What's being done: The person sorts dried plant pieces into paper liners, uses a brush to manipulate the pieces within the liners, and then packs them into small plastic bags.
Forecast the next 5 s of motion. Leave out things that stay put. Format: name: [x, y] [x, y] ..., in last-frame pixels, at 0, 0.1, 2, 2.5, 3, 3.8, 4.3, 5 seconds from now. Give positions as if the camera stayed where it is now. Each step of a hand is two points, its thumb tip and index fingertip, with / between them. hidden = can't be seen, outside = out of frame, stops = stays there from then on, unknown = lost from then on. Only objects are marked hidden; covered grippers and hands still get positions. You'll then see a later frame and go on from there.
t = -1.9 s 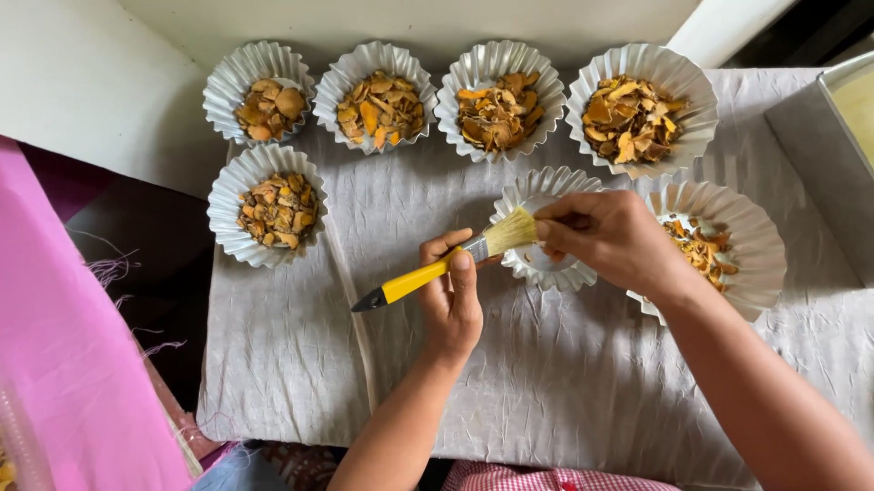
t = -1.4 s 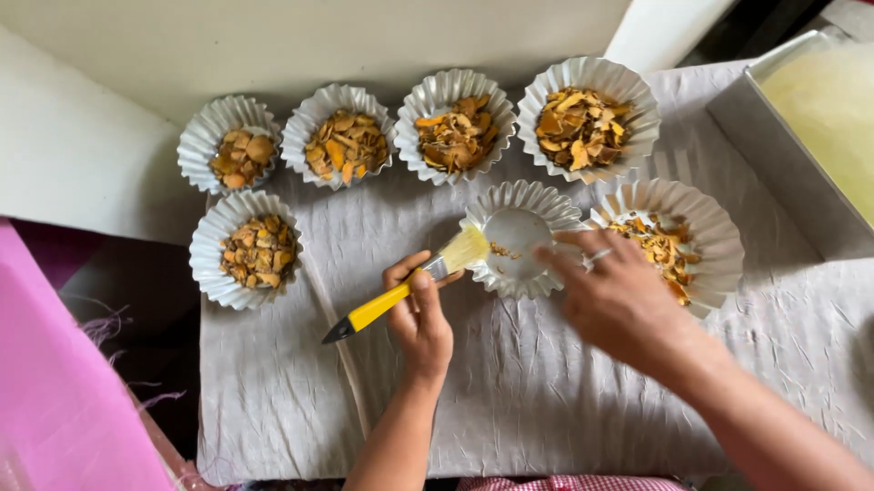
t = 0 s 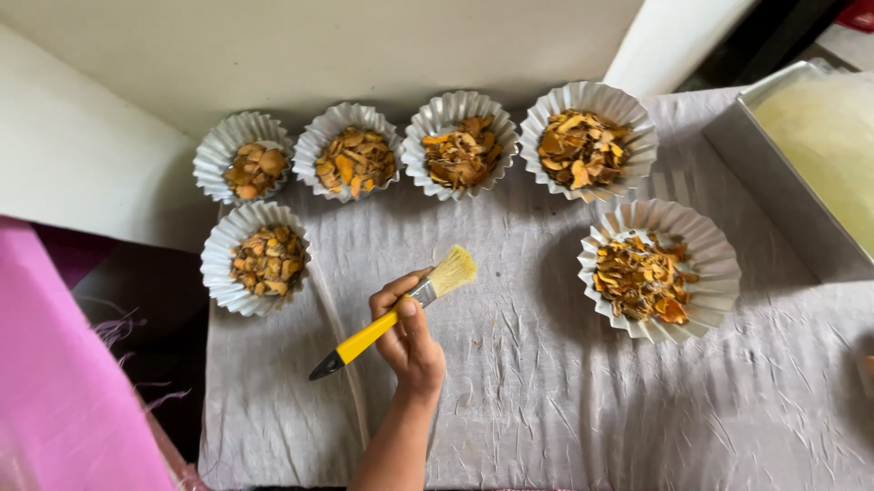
yellow-handled paintbrush: [396, 314] [386, 321] [397, 157] stops
large fluted liner: [660, 270] [660, 270] [526, 269] [538, 262] stops
small clear plastic bag: hidden hidden hidden [639, 309] [673, 307] [643, 309] [632, 293] [614, 312]
bunch of dried orange plant pieces: [643, 278] [643, 278] [528, 276] [544, 264] stops
left hand: [406, 303]/[415, 284] [397, 309]/[408, 296] [518, 338]/[503, 300] [591, 290]/[583, 243] [606, 307]/[570, 240] [641, 324]/[624, 330] [638, 328]/[605, 333] [606, 305]/[582, 315]

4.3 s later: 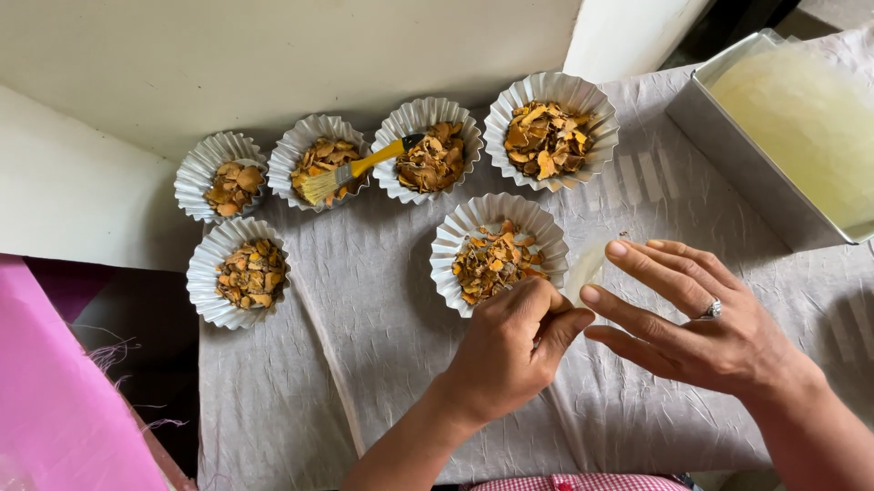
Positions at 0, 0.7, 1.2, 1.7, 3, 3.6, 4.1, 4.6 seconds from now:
small clear plastic bag: [580, 282] [566, 301] [582, 314] [575, 302] [603, 245] [565, 245] [560, 247] [555, 251]
bunch of dried orange plant pieces: [497, 263] [497, 263] [497, 263] [497, 263] [497, 263] [502, 263] [495, 264] [480, 254]
left hand: [587, 315]/[559, 323] [552, 296]/[536, 307] [584, 310]/[607, 285] [549, 311]/[571, 266] [496, 306]/[486, 244] [520, 295]/[509, 245] [502, 280]/[502, 262] [498, 252]/[496, 240]
right hand: [594, 330]/[588, 296] [608, 325]/[590, 315] [577, 348]/[592, 246] [596, 339]/[610, 227] [585, 286]/[580, 199] [558, 289]/[535, 204] [553, 290]/[532, 208] [542, 297]/[525, 203]

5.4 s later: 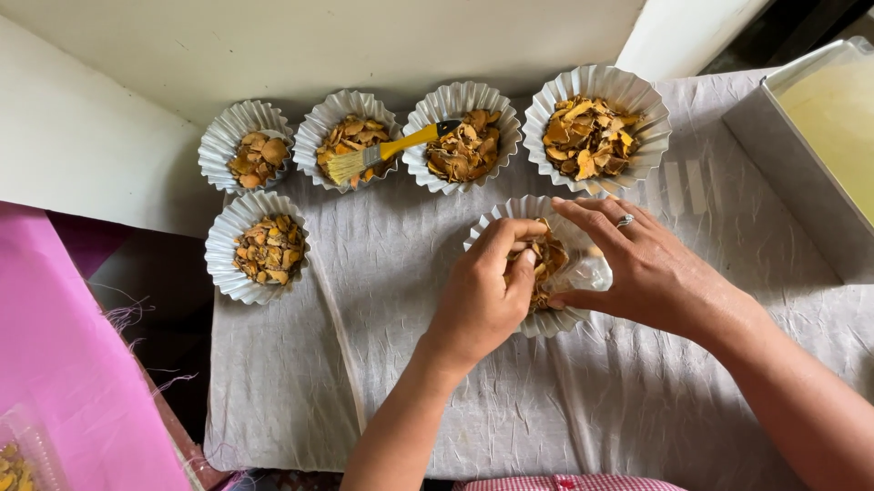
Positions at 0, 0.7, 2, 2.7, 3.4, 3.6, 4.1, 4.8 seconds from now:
small clear plastic bag: [578, 263] [645, 216] [603, 250] [567, 261] [577, 257] [580, 257] [621, 269] [651, 269]
bunch of dried orange plant pieces: [542, 262] [549, 267] [532, 265] [540, 267] [550, 269] [554, 267] [608, 275] [643, 268]
left hand: [529, 256]/[542, 232] [548, 281]/[533, 249] [548, 270]/[534, 249] [547, 257]/[539, 237] [557, 292]/[571, 247] [573, 319]/[558, 257] [613, 333]/[593, 281] [498, 282]/[519, 263]
right hand: [558, 303]/[555, 204] [636, 281]/[649, 163] [591, 293]/[592, 198] [552, 298]/[559, 205] [559, 300]/[568, 202] [568, 312]/[570, 202] [602, 315]/[635, 218] [629, 304]/[671, 212]

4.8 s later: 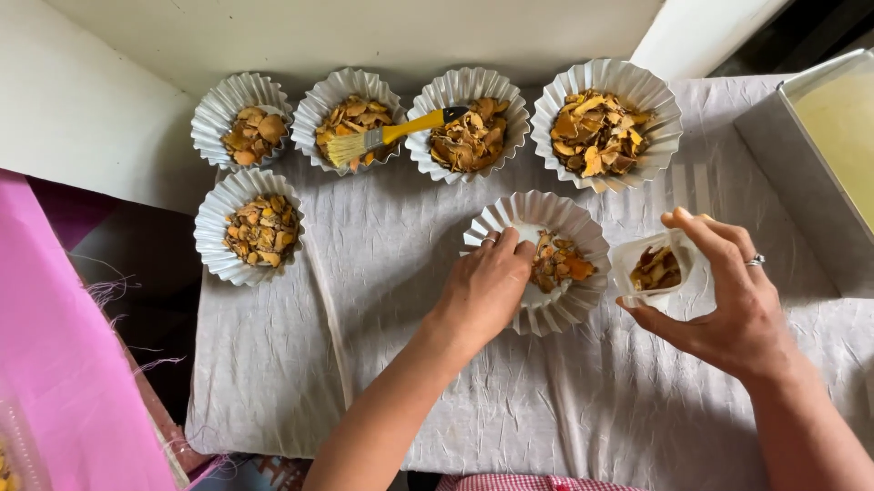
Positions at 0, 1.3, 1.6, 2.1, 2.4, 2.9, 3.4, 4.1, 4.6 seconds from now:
small clear plastic bag: [657, 270] [597, 249] [596, 247] [599, 245] [600, 263] [609, 262] [626, 259] [653, 254] [656, 265]
bunch of dried orange plant pieces: [655, 269] [577, 251] [574, 248] [572, 251] [578, 254] [598, 258] [626, 267] [643, 252] [644, 265]
left hand: [498, 276]/[521, 258] [571, 262]/[562, 223] [548, 267]/[575, 203] [558, 269]/[565, 232] [597, 317]/[587, 254] [605, 317]/[596, 254] [602, 292]/[602, 260] [631, 325]/[622, 266] [624, 307]/[627, 276]
right hand: [632, 304]/[683, 213] [580, 293]/[594, 200] [582, 288]/[595, 199] [588, 293]/[599, 191] [601, 301]/[604, 203] [621, 295]/[621, 201] [707, 271]/[751, 199] [709, 246]/[697, 257] [673, 301]/[808, 218]

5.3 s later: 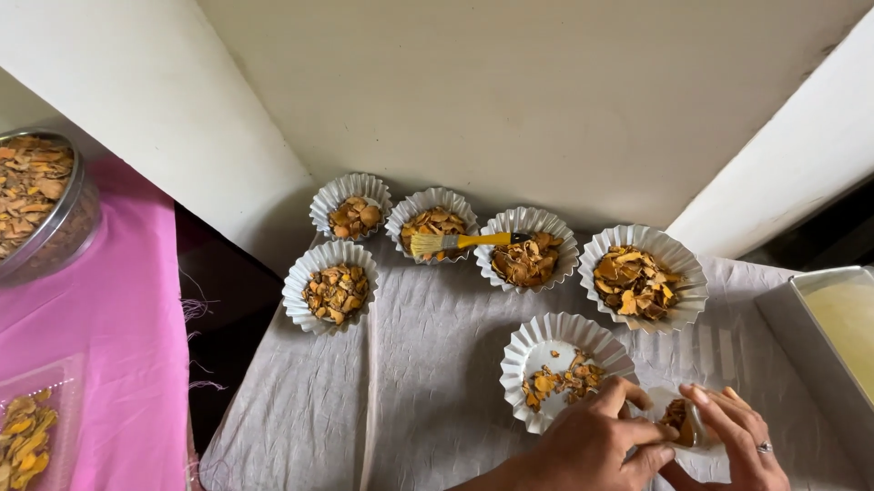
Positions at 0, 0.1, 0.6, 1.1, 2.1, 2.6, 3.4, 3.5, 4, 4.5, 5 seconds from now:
small clear plastic bag: [681, 419] [687, 413] [691, 406] [672, 409] [650, 384] [622, 357] [629, 360] [630, 361] [640, 371] [675, 369] [671, 372]
bunch of dried orange plant pieces: [679, 420] [677, 410] [691, 406] [670, 408] [646, 378] [615, 355] [633, 357] [633, 356] [632, 361] [665, 362] [663, 365]
left hand: [667, 455]/[672, 434] [664, 443]/[670, 423] [597, 396]/[611, 362] [587, 375]/[587, 377] [559, 382]/[570, 372] [583, 363]/[580, 353] [604, 340]/[593, 341] [612, 336]/[601, 337] [613, 350]/[634, 328] [536, 391]/[561, 372] [561, 373]/[578, 366]
right hand: [658, 448]/[694, 392] [657, 455]/[726, 368] [657, 434]/[715, 370] [642, 443]/[688, 369] [622, 416]/[645, 339] [598, 395]/[616, 319] [603, 385]/[634, 320] [604, 384]/[633, 321] [607, 395]/[647, 324] [637, 392]/[697, 334] [635, 395]/[692, 335]

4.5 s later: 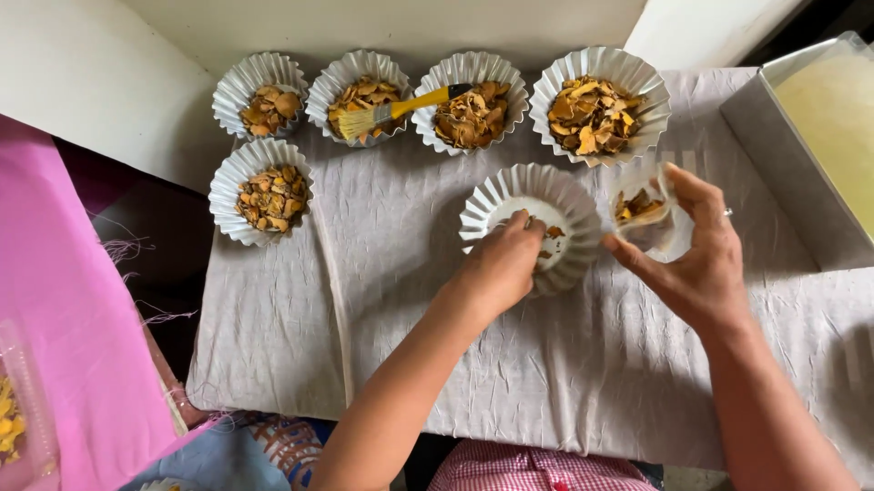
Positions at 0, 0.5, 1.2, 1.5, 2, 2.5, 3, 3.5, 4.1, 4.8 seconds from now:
small clear plastic bag: [650, 214] [646, 218] [634, 231] [612, 231] [621, 236] [631, 229] [642, 226] [628, 232] [634, 234] [663, 223]
bunch of dried orange plant pieces: [639, 209] [638, 212] [624, 224] [602, 228] [609, 226] [617, 222] [628, 218] [612, 225] [622, 224] [651, 214]
left hand: [511, 269]/[535, 245] [536, 246]/[552, 235] [526, 242]/[551, 241] [565, 214]/[567, 209] [600, 230]/[619, 202] [519, 245]/[551, 222] [546, 247]/[539, 269] [545, 249]/[552, 230] [616, 202]/[622, 205] [498, 256]/[523, 240]
right hand: [612, 247]/[672, 171] [610, 250]/[667, 174] [601, 268]/[648, 184] [581, 271]/[622, 192] [588, 273]/[634, 192] [599, 263]/[649, 184] [607, 260]/[663, 179] [601, 271]/[647, 185] [600, 267]/[647, 186] [629, 257]/[697, 173]

